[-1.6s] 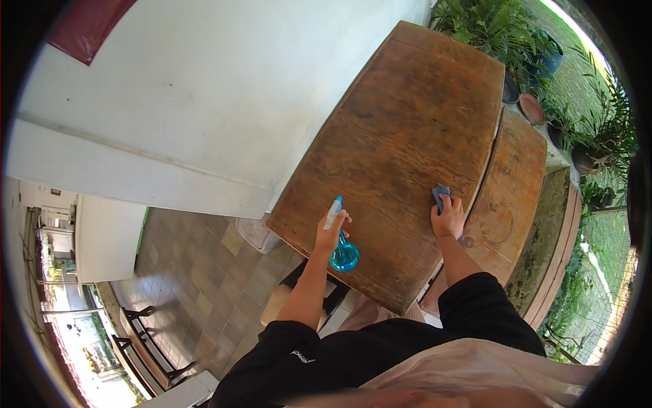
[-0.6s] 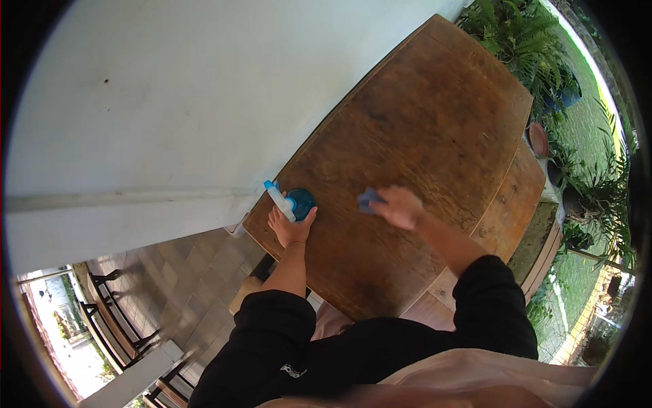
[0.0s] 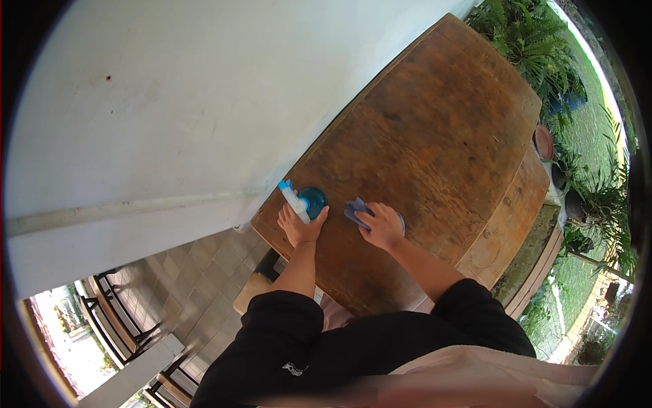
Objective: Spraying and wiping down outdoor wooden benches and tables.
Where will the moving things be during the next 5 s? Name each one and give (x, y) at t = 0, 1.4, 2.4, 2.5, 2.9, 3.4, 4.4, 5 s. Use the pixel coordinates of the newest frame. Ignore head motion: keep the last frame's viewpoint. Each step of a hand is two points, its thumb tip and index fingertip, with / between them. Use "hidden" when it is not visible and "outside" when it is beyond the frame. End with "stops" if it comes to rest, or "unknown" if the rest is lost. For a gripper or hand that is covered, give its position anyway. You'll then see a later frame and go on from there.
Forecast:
blue spray bottle: (305, 202) (320, 235) (303, 197) (303, 196) (297, 202) (290, 185) (362, 293) (343, 335)
blue-grey cleaning cloth: (358, 212) (355, 206) (345, 158) (342, 122) (326, 188) (360, 194) (430, 314) (456, 262)
left hand: (329, 209)/(295, 193) (313, 188)/(326, 208) (320, 201)/(293, 189) (321, 201)/(294, 188) (314, 205)/(286, 193) (313, 192)/(282, 183) (390, 277)/(379, 280) (354, 312)/(354, 319)
right hand: (364, 226)/(358, 218) (362, 218)/(359, 208) (360, 167)/(352, 161) (351, 136)/(346, 128) (343, 184)/(338, 179) (366, 208)/(365, 199) (430, 322)/(432, 314) (452, 265)/(458, 255)

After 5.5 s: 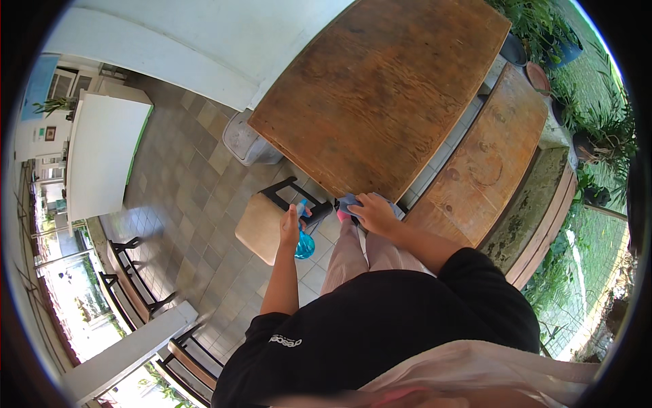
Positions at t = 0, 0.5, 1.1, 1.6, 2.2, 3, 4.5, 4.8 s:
blue spray bottle: (303, 236) (291, 249) (291, 223) (297, 191) (252, 129) (275, 110) (274, 193) (274, 195)
blue-grey cleaning cloth: (349, 204) (354, 171) (424, 135) (402, 164) (404, 163) (385, 105) (343, 173) (345, 173)
left hand: (291, 206)/(309, 213) (272, 219)/(292, 221) (284, 191)/(298, 197) (315, 165)/(314, 182) (246, 108)/(257, 104) (278, 99)/(275, 87) (278, 158)/(285, 173) (277, 159)/(286, 174)
right hand: (361, 216)/(354, 211) (368, 177)/(366, 174) (422, 140)/(426, 131) (403, 174)/(406, 165) (404, 174)/(409, 164) (381, 119)/(383, 112) (351, 185)/(346, 177) (354, 184)/(348, 175)

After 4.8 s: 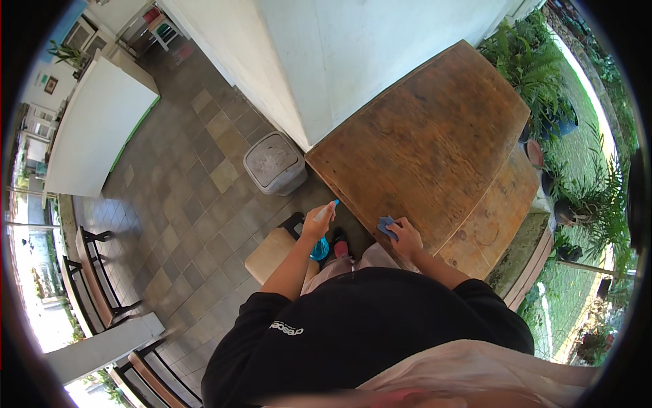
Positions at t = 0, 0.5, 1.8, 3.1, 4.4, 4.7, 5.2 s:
blue spray bottle: (321, 238) (315, 231) (298, 229) (304, 224) (458, 301) (471, 280) (501, 268)
blue-grey cleaning cloth: (387, 226) (424, 174) (368, 181) (398, 204) (415, 380) (450, 362) (484, 335)
left hand: (333, 204)/(335, 218) (316, 197)/(323, 209) (284, 202)/(297, 209) (301, 189)/(311, 198) (484, 284)/(478, 284) (492, 268)/(487, 263) (517, 254)/(513, 249)
right hand: (395, 237)/(390, 229) (421, 182)/(428, 169) (381, 188)/(374, 183) (398, 221)/(397, 207) (409, 381)/(417, 379) (442, 367)/(449, 361) (479, 353)/(484, 346)

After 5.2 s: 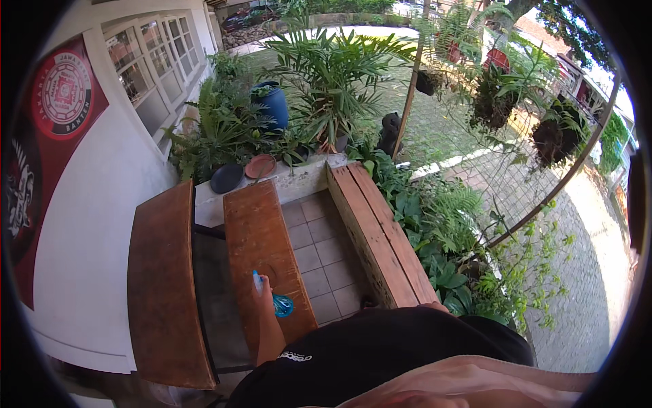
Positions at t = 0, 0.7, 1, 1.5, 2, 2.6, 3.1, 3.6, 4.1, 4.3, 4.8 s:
blue spray bottle: (275, 299) (277, 275) (263, 254) (262, 242) (268, 240) (242, 239) (245, 244) stops
blue-grey cleaning cloth: (387, 315) (373, 248) (345, 233) (321, 235) (321, 222) (271, 196) (266, 185) (252, 218) (252, 234) (233, 204) (231, 200)
left hand: (264, 276)/(264, 276) (263, 252)/(267, 258) (249, 235)/(257, 242) (245, 230)/(255, 234) (255, 230)/(263, 233) (240, 236)/(233, 239) (253, 237)/(246, 240) stops
right hand: (421, 317)/(418, 306) (376, 252)/(372, 242) (347, 237)/(343, 230) (324, 238)/(320, 232) (322, 224)/(318, 218) (274, 203)/(270, 200) (272, 190)/(267, 190) (260, 210)/(257, 213) (258, 231)/(255, 234) (242, 206)/(237, 208) (238, 202)/(233, 205)

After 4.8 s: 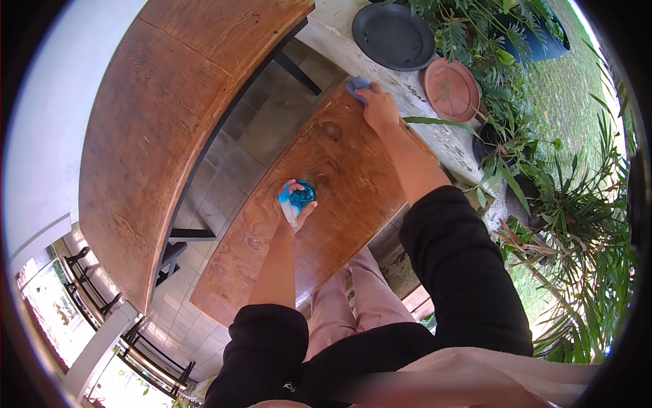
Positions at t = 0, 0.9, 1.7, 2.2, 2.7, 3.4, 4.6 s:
blue spray bottle: (296, 199) (290, 189) (310, 249) (288, 252) (251, 248) (256, 243) (254, 243)
blue-grey cleaning cloth: (359, 89) (342, 203) (335, 221) (327, 241) (279, 188) (268, 209) (301, 268)
left hand: (317, 204)/(303, 189) (313, 192)/(294, 177) (303, 215)/(309, 214) (280, 226)/(280, 225) (253, 243)/(236, 237) (265, 244)/(246, 233) (262, 240)/(242, 233)
right hand: (363, 107)/(351, 98) (351, 224)/(344, 208) (345, 242)/(332, 226) (347, 245)/(329, 234) (294, 199)/(286, 192) (289, 210)/(275, 205) (320, 275)/(308, 268)

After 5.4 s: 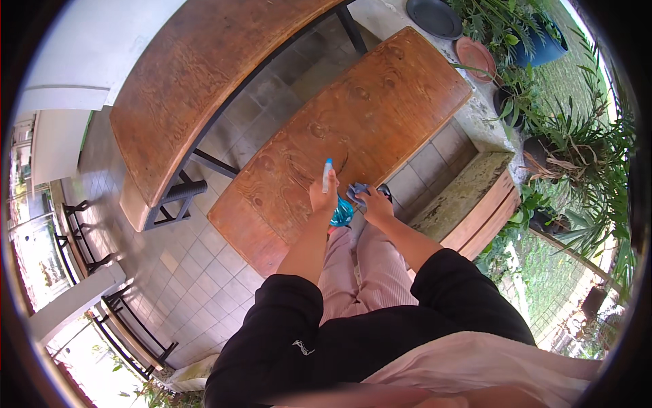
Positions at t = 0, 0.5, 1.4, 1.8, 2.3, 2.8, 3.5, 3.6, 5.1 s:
blue spray bottle: (337, 202) (347, 223) (280, 169) (276, 174) (275, 183) (277, 183) (279, 178) (283, 176) (314, 249)
blue-grey cleaning cloth: (358, 194) (387, 198) (324, 193) (390, 118) (340, 111) (293, 144) (323, 139) (347, 147) (335, 172)
left hand: (333, 170)/(337, 182) (350, 190)/(351, 204) (282, 160)/(270, 154) (284, 168)/(270, 159) (290, 179)/(281, 181) (293, 179)/(285, 179) (293, 176)/(284, 175) (295, 174)/(285, 170) (304, 219)/(314, 230)
right hand: (371, 211)/(359, 196) (396, 214)/(388, 200) (342, 201)/(327, 196) (390, 138)/(383, 122) (358, 124)/(345, 116) (316, 136)/(303, 136) (336, 156)/(324, 146) (353, 168)/(343, 151) (342, 208)/(335, 177)

